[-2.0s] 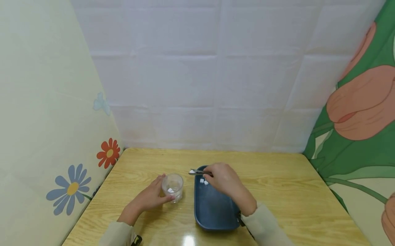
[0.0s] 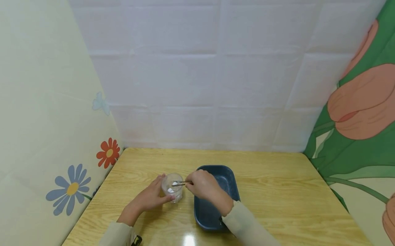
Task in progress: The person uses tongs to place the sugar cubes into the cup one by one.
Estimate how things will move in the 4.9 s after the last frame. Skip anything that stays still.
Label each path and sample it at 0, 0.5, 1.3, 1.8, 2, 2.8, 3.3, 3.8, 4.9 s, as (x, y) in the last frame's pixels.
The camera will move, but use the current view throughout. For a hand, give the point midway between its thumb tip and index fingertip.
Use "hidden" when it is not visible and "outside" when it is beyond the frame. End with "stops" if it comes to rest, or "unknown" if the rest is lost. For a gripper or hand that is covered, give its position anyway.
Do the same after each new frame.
small metal tongs: (181, 183) (180, 185) (178, 185) (179, 182) (181, 180) (201, 169) (206, 169) (211, 173) (213, 180)
right hand: (186, 188) (184, 189) (186, 191) (185, 188) (186, 185) (205, 173) (210, 172) (215, 177) (216, 184)

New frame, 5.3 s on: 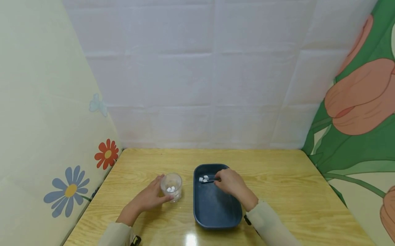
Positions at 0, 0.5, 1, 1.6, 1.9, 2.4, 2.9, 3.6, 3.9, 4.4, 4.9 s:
small metal tongs: (212, 179) (212, 178) (212, 178) (211, 180) (211, 178) (210, 176) (206, 172) (199, 173) (192, 174) (186, 177) (181, 181)
white sugar cube: (206, 180) (206, 180) (206, 180) (204, 181) (203, 179) (201, 176) (197, 173) (190, 172) (183, 174) (176, 177) (172, 181)
right hand: (216, 182) (216, 182) (216, 182) (216, 183) (216, 181) (214, 179) (210, 177) (203, 176) (197, 179) (190, 180) (186, 184)

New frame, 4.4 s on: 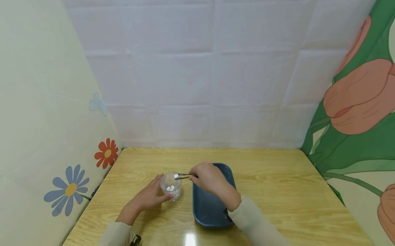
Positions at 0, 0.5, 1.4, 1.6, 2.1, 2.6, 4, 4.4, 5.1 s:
small metal tongs: (186, 176) (181, 180) (179, 183) (178, 183) (176, 185) (175, 185) (199, 167) (204, 170) (207, 171)
white sugar cube: (176, 176) (172, 180) (170, 184) (169, 185) (169, 187) (169, 186) (175, 184) stops
right hand: (189, 179) (186, 183) (183, 187) (183, 188) (182, 190) (182, 189) (203, 171) (207, 173) (211, 175)

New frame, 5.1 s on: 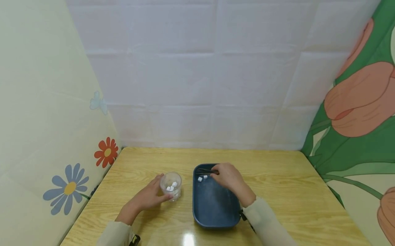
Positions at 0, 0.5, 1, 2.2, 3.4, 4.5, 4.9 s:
small metal tongs: (207, 172) (208, 175) (207, 177) (206, 177) (206, 169) (197, 170) (192, 172)
white sugar cube: (200, 179) (200, 179) (200, 179) (200, 178) (197, 170) (187, 170) (183, 172)
right hand: (211, 176) (211, 177) (210, 179) (211, 180) (210, 172) (202, 174) (197, 175)

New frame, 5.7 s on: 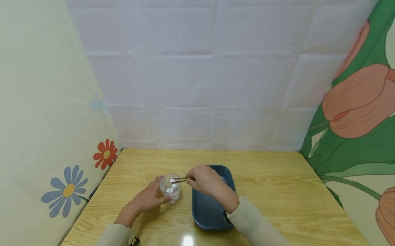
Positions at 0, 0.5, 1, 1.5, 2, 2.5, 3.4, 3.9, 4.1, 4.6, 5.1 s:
small metal tongs: (181, 180) (179, 182) (176, 185) (175, 187) (178, 184) (192, 169) (207, 170) (210, 171) (211, 173) stops
white sugar cube: (172, 180) (170, 183) (168, 187) (168, 189) (170, 190) stops
right hand: (187, 183) (183, 186) (181, 189) (180, 191) (182, 187) (195, 173) (210, 173) (213, 175) (215, 175) stops

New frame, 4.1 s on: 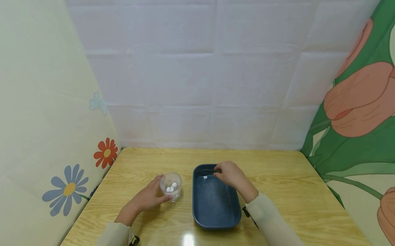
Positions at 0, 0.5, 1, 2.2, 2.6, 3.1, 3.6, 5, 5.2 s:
small metal tongs: (211, 172) (212, 173) (211, 174) (211, 175) (211, 175) (212, 173) (212, 169) (202, 170) (199, 172)
white sugar cube: (205, 177) (205, 177) (205, 177) (205, 176) (205, 176) (205, 174) (204, 169) (192, 171) (190, 172)
right hand: (215, 174) (216, 176) (216, 177) (216, 177) (216, 177) (217, 175) (217, 171) (207, 172) (204, 174)

